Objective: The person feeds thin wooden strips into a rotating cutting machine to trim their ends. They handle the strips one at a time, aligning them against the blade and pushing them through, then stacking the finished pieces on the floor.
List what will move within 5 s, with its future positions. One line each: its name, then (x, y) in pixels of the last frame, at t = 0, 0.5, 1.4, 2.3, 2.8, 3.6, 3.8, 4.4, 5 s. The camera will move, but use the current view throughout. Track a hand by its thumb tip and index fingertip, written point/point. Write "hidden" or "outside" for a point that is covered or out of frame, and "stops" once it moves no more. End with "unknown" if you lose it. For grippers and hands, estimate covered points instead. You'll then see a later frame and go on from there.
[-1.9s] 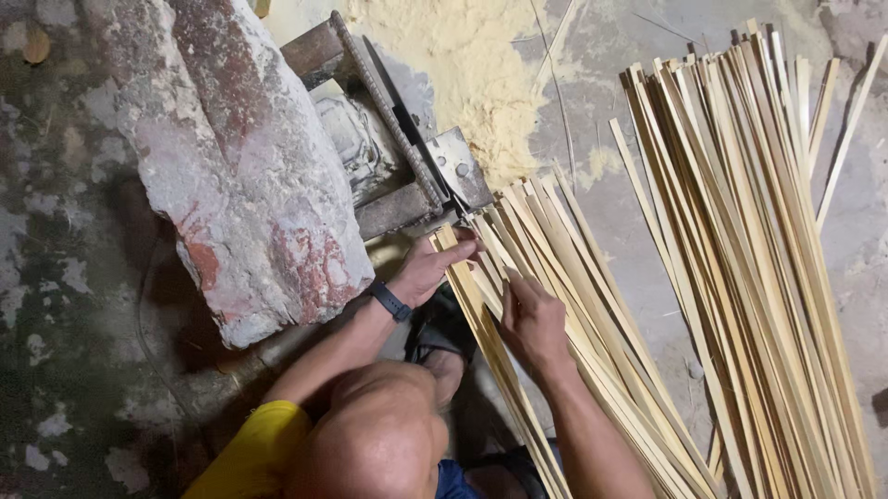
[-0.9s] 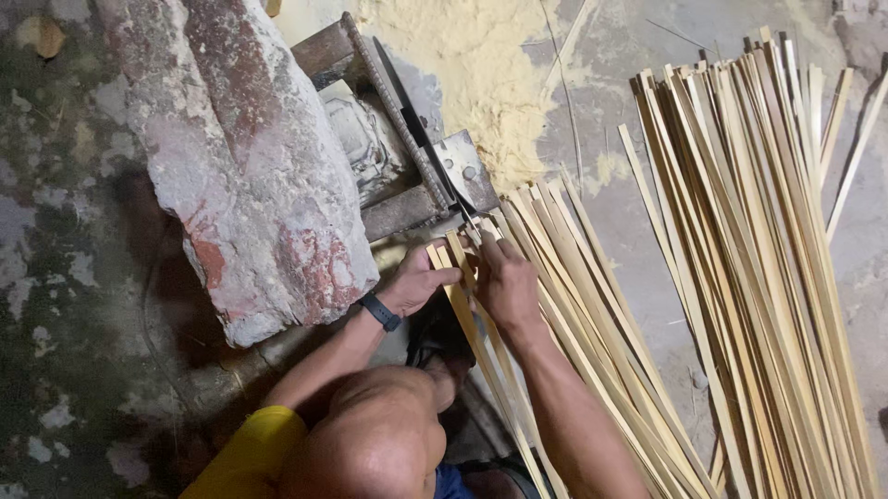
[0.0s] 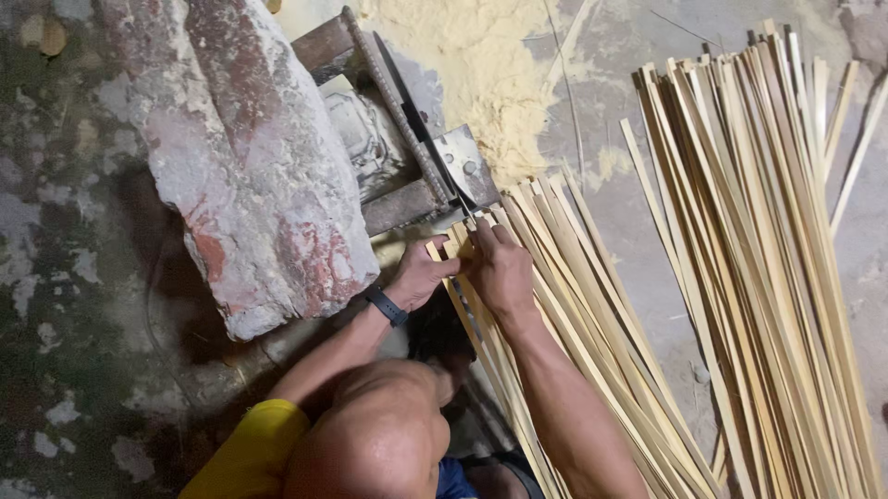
left hand: (464, 261)/(464, 244) (471, 255)/(458, 240) (466, 266)/(468, 246) (464, 275)/(469, 259) (468, 249)/(472, 240) (477, 245)/(487, 242) (470, 244)/(481, 242) (490, 271)/(488, 268) (539, 307)/(538, 297)
right hand: (473, 253)/(477, 218) (500, 281)/(497, 264) (490, 259)/(488, 245) (478, 251)/(481, 236) (492, 286)/(495, 270) (499, 290)/(496, 273) (488, 259)/(484, 237) (566, 364)/(593, 320) (724, 313)/(791, 274)

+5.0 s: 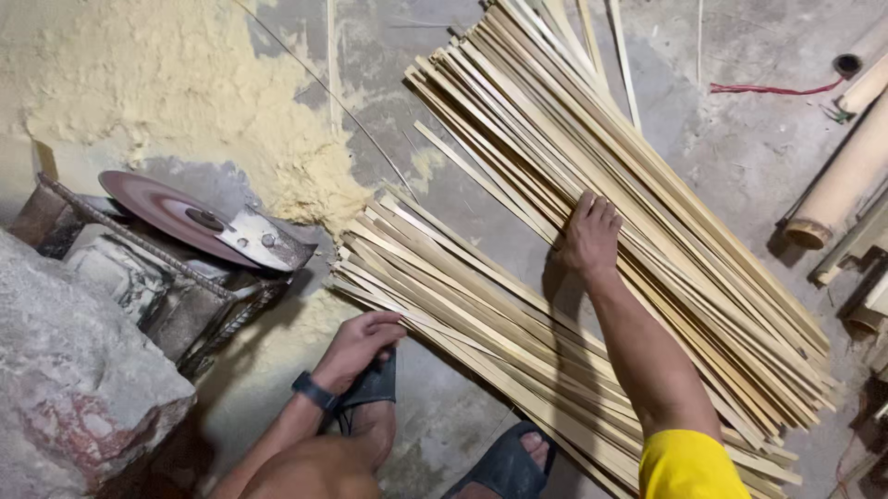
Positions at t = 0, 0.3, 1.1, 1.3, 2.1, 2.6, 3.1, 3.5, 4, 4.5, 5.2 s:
thick bundle of bamboo strips: (613, 225) (615, 227) (632, 197) (621, 202) outside outside (802, 137) (620, 92) (657, 20) outside outside
left hand: (395, 331)/(399, 319) (466, 294)/(467, 285) (616, 171)/(597, 170) (634, 165)/(629, 172) (598, 248)/(625, 210) (715, 380)/(753, 233) (832, 267)/(878, 139) (674, 165)/(648, 70) (751, 124)/outside (751, 105)/(731, 4) (857, 445)/outside
right hand: (570, 246)/(593, 189) (590, 233)/(604, 201) (642, 234)/(644, 204) (612, 243)/(651, 187) outside outside (819, 231)/outside (682, 144)/(716, 102) (723, 87)/(763, 59) outside unknown

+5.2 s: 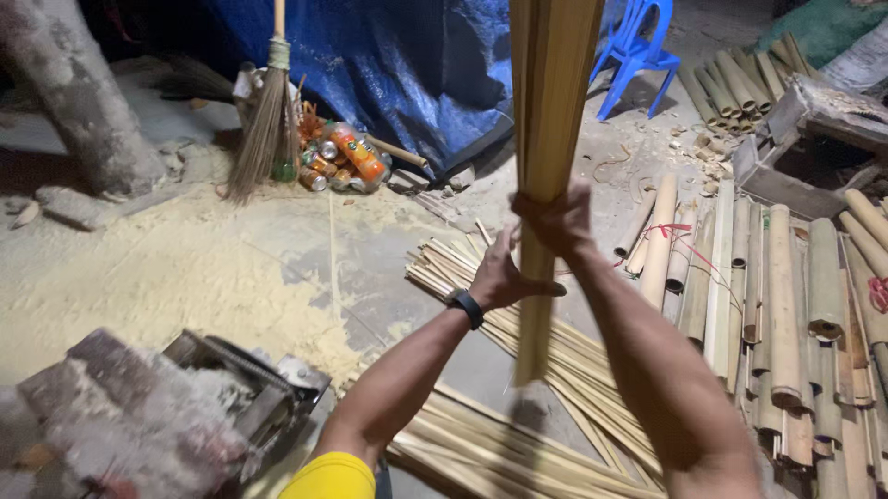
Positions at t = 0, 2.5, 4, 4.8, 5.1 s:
thick bundle of bamboo strips: (548, 166) (543, 462) (412, 488) (408, 464) (399, 462)
single thin bamboo strip: hidden hidden (429, 428) (409, 405) (430, 405)
left hand: (552, 284)/(516, 219) (341, 346)/(368, 344) (329, 434)/(336, 421) (329, 431)/(336, 428) (326, 424)/(332, 421)
right hand: (512, 199)/(526, 191) outside (391, 418)/(382, 411) (360, 398)/(345, 387) (367, 422)/(360, 414)

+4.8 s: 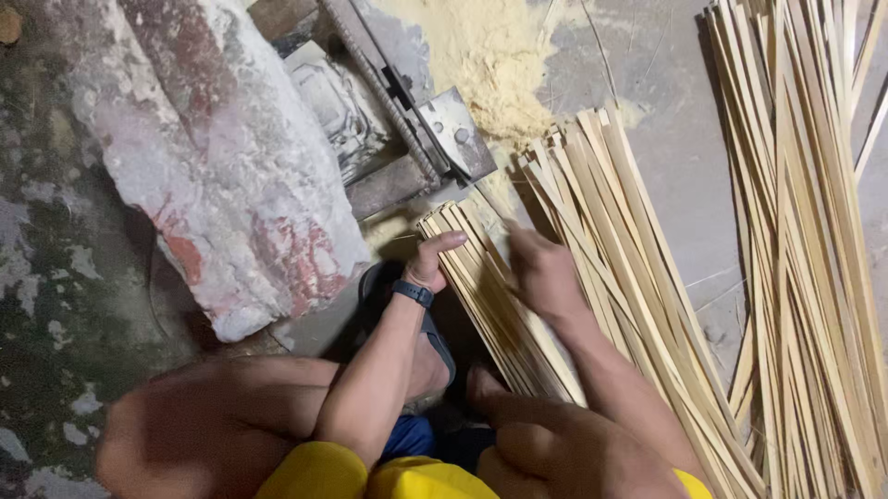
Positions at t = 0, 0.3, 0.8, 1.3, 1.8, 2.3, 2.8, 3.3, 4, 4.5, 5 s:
single thin bamboo strip: (576, 312) (604, 338) hidden hidden hidden hidden hidden hidden hidden hidden hidden
right hand: (516, 250)/(505, 221) (508, 285)/(505, 269) (485, 235)/(480, 204) (504, 287)/(506, 270) (484, 243)/(477, 195) (512, 267)/(506, 256) (491, 234)/(485, 205) (511, 257)/(508, 237) (495, 291)/(501, 276) (512, 257)/(507, 234) (515, 255)/(513, 234)

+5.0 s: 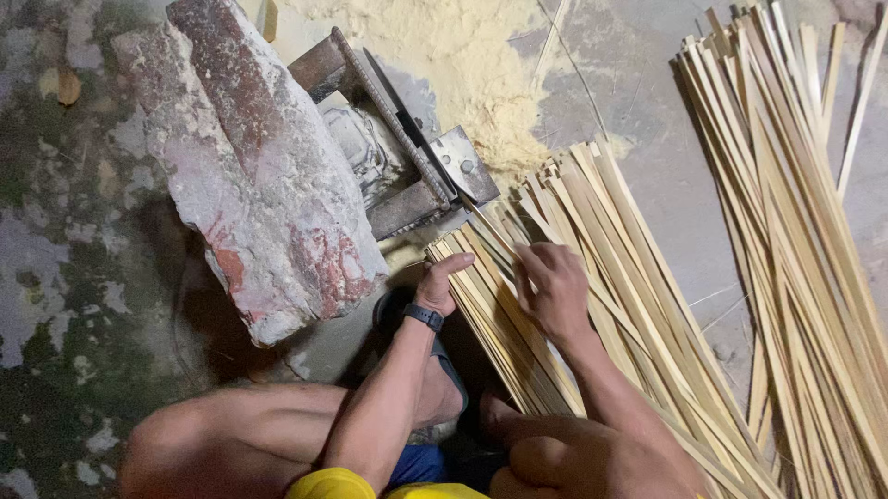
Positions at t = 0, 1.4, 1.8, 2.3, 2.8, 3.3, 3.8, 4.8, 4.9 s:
right hand: (521, 266)/(518, 246) (484, 250)/(482, 214) (506, 297)/(512, 275) (492, 248)/(484, 215) (513, 290)/(507, 277) (495, 254)/(487, 222) (536, 287)/(528, 283) (537, 271)/(536, 253) (524, 300)/(536, 270)

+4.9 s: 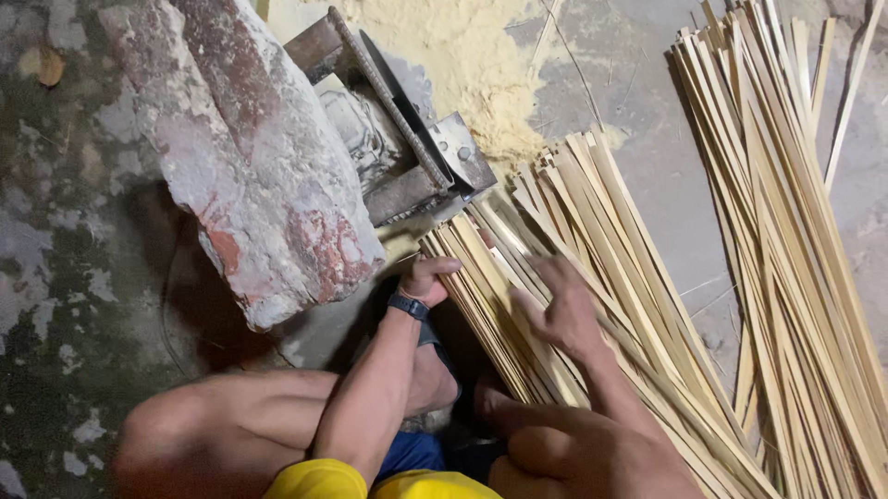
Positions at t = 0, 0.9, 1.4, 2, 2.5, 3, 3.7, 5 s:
left hand: (454, 263)/(467, 234) (466, 253)/(467, 240) (469, 250)/(474, 240) (464, 256)/(466, 243) (469, 250)/(475, 244) (465, 250)/(473, 240) (464, 245)/(471, 241) (461, 253)/(470, 246)
right hand: (518, 289)/(530, 259) (493, 246)/(481, 211) (508, 286)/(505, 277) (507, 242)/(496, 227) (504, 292)/(507, 287) (512, 283)/(505, 282) (489, 230)/(480, 213) (505, 257)/(497, 243)

